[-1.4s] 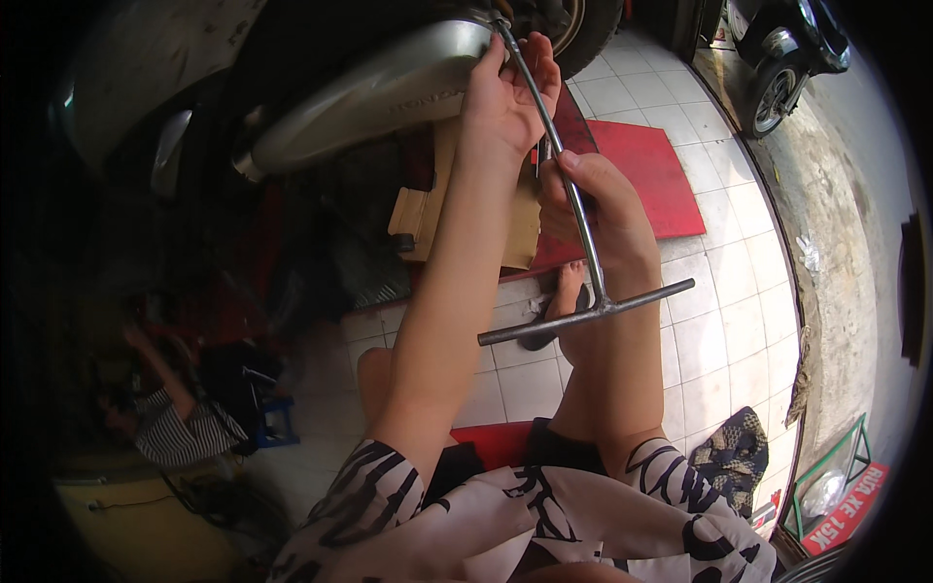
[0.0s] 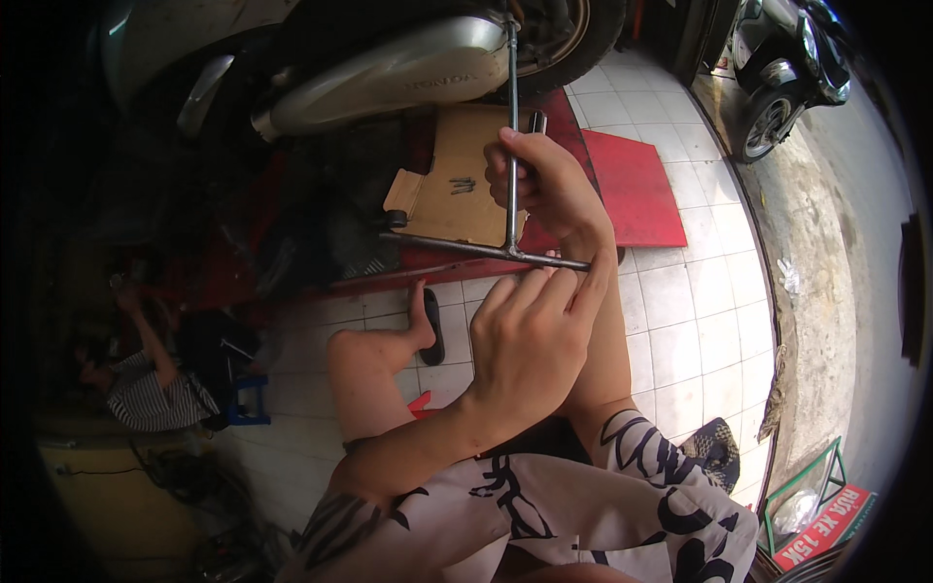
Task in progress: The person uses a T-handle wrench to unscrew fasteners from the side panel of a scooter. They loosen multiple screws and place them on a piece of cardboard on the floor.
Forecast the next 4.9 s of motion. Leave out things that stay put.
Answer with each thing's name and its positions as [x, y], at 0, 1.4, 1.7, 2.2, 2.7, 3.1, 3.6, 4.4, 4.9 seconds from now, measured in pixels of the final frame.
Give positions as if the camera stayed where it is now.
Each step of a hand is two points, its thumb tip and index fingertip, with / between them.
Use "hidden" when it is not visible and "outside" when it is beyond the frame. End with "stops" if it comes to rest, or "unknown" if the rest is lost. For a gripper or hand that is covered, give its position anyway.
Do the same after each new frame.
metal T-handle wrench: [513, 168] [553, 155] [558, 160] [548, 154] [567, 154] [534, 150] [526, 152] [535, 149] [538, 145]
left hand: [575, 303]/[607, 251] [620, 315]/[584, 199] [613, 333]/[616, 247] [583, 319]/[508, 222] [579, 320]/[531, 242] [618, 331]/[598, 250] [622, 327]/[605, 224] [586, 299]/[571, 257] [561, 225]/[573, 175]
right hand: [505, 128]/[513, 175] [550, 97]/[547, 148] [553, 94]/[549, 146] [546, 90]/[547, 142] [557, 82]/[549, 134] [542, 83]/[534, 132] [531, 84]/[527, 127] [534, 80]/[532, 121] [538, 87]/[544, 134]

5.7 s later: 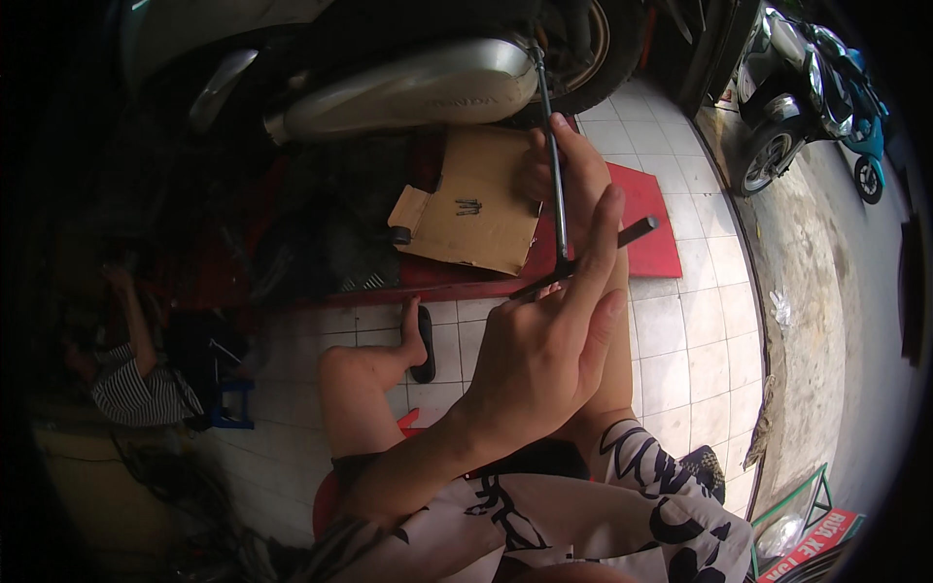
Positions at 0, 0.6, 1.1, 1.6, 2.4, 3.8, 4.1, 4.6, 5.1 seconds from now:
metal T-handle wrench: [557, 175] [572, 173] [573, 171] [565, 184] [584, 181] [597, 174] [588, 174] [588, 157] [634, 223]
left hand: [619, 300]/[600, 206] [639, 321]/[629, 235] [593, 262]/[598, 207] [616, 315]/[649, 270] [628, 303]/[664, 256] [638, 235]/[634, 285] [644, 239]/[602, 299] [663, 269]/[630, 272] [576, 245]/[578, 225]
right hand: [564, 113]/[547, 148] [569, 107]/[547, 137] [574, 107]/[552, 137] [556, 126]/[557, 167] [569, 113]/[567, 158] [581, 101]/[572, 148] [576, 103]/[566, 149] [585, 102]/[580, 141] [616, 176]/[620, 195]

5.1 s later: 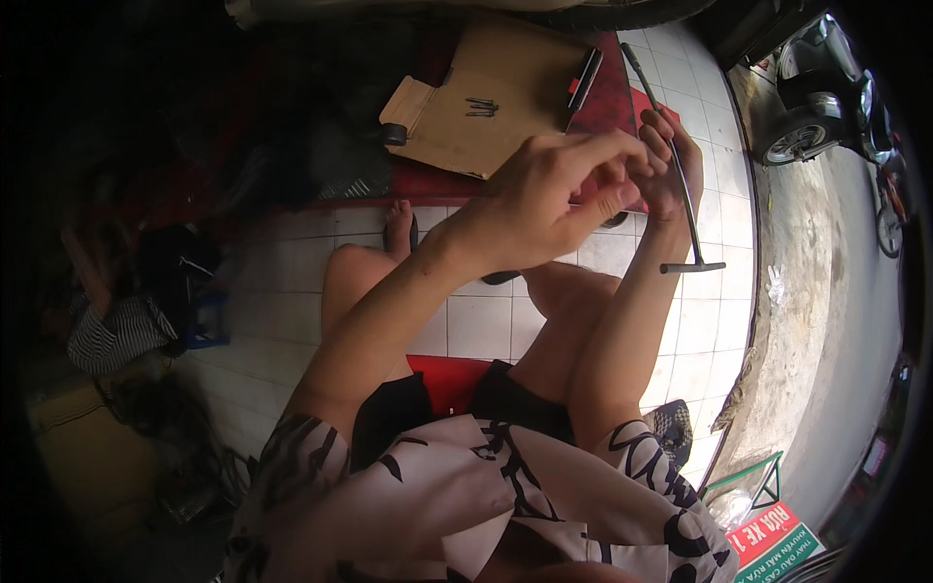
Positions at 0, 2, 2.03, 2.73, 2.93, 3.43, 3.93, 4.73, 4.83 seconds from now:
metal T-handle wrench: [678, 168] [545, 169] [546, 169] [560, 93] [595, 76] [641, 55] [620, 68] [413, 73] [398, 65]
small metal bolt: hidden [457, 91] [458, 90] outside outside outside outside hidden hidden
left hand: [625, 184]/[629, 160] [462, 93]/[471, 88] [461, 92]/[470, 87] outside outside outside outside [434, 279]/[398, 243] [425, 264]/[422, 229]
right hand: [666, 109]/[669, 132] [525, 147]/[502, 123] [522, 147]/[500, 122] [523, 49]/outside outside outside outside outside [395, 35]/[376, 22]

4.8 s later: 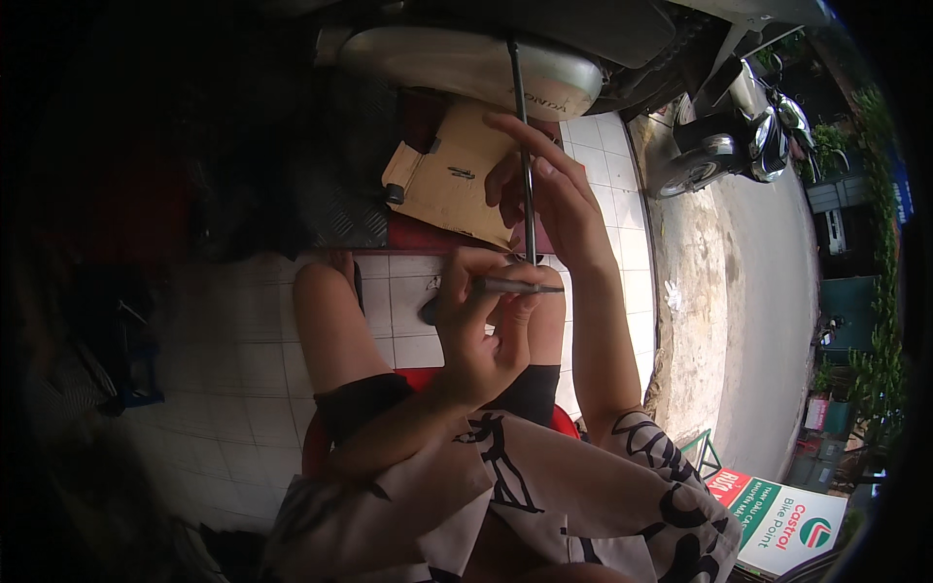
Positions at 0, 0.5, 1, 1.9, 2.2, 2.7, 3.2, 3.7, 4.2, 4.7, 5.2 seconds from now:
metal T-handle wrench: [526, 175] [512, 184] [535, 155] [526, 161] [519, 171] [512, 167] [550, 156] [548, 159] [535, 164] [552, 156] [529, 158]
left hand: [528, 287]/[534, 268] [509, 252]/[549, 220] [512, 291]/[489, 245] [548, 269]/[563, 238] [586, 306]/[614, 256] [502, 285]/[465, 237] [558, 297]/[525, 240] [570, 303]/[556, 245] [589, 315]/[586, 252] [608, 309]/[606, 219] [540, 265]/[555, 246]
right hand: [538, 161]/[491, 128] [574, 123]/[450, 110] [569, 94]/[467, 85] [541, 138]/[530, 173] [525, 127]/[511, 164] [516, 114]/[534, 160] [540, 91]/[553, 141] [519, 76]/[547, 124] [503, 72]/[537, 113] [515, 55]/[546, 97] [507, 85]/[535, 128]

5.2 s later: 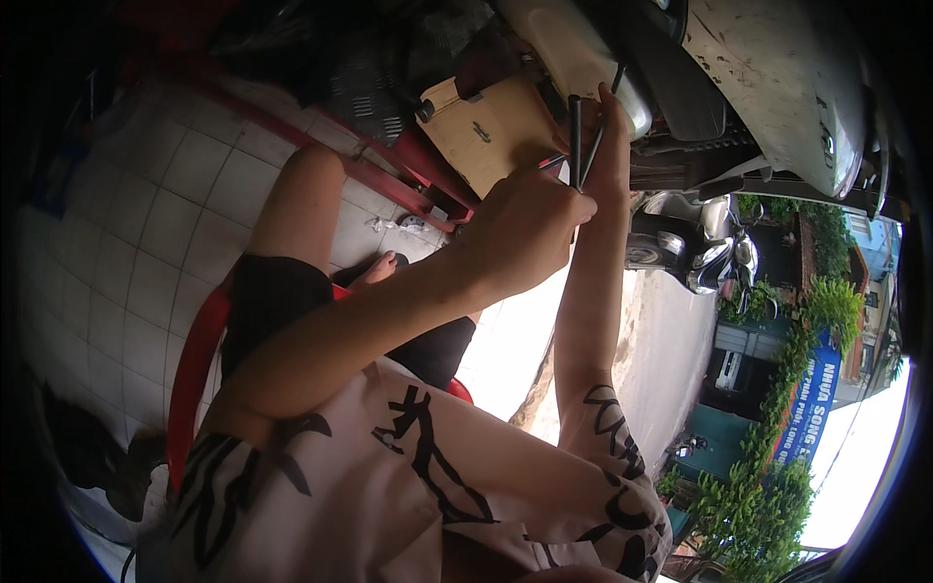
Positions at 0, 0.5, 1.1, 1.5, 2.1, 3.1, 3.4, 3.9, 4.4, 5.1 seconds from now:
metal T-handle wrench: [596, 141] [599, 132] [618, 140] [615, 144] [616, 137] [615, 147] [645, 151] [628, 134] [611, 139] [617, 130]
left hand: [570, 215]/[586, 209] [596, 232]/[615, 167] [630, 256]/[635, 155] [585, 234]/[569, 176] [627, 231]/[626, 143] [574, 222]/[544, 178] [635, 232]/[635, 169] [615, 207]/[612, 205] [577, 237]/[558, 213] [615, 164]/[615, 192]
right hand: [602, 89]/[602, 128] [591, 111]/[594, 143] [612, 93]/[620, 131] [613, 92]/[618, 127] [620, 84]/[621, 121] [626, 82]/[619, 119] [638, 78]/[626, 113] [637, 110]/[619, 116] [607, 92]/[618, 129] [613, 87]/[619, 124]

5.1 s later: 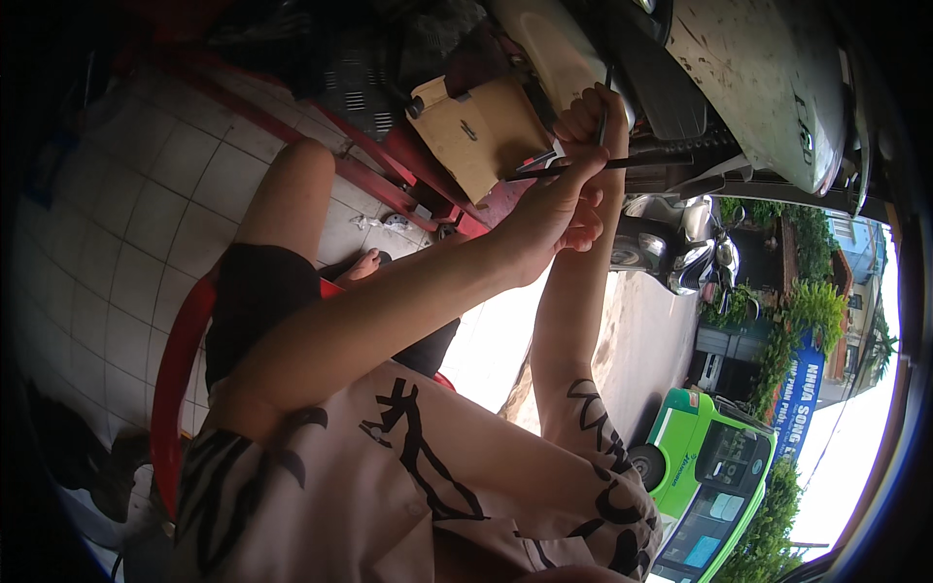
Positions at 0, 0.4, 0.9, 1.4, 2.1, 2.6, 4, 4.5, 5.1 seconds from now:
metal T-handle wrench: [602, 125] [603, 138] [592, 171] [496, 296] [496, 290] [468, 298] [527, 228] [544, 128] [545, 120]
small metal bolt: hidden hidden hidden hidden [488, 172] [458, 168] [570, 65] hidden hidden
left hand: [600, 155]/[599, 183] [618, 177]/[600, 147] [583, 259]/[580, 211] [462, 139]/[464, 136] [491, 171]/[491, 171] [454, 175]/[465, 177] [571, 71]/[573, 75] [576, 20]/[576, 23] [571, 16]/[579, 21]
right hand: [599, 86]/[603, 121] [604, 95]/[605, 125] [598, 127]/[593, 157] [498, 292]/[495, 304] [509, 294]/[492, 299] [483, 318]/[464, 323] [522, 331]/[473, 312] [540, 204]/[513, 202] [540, 188]/[518, 191]

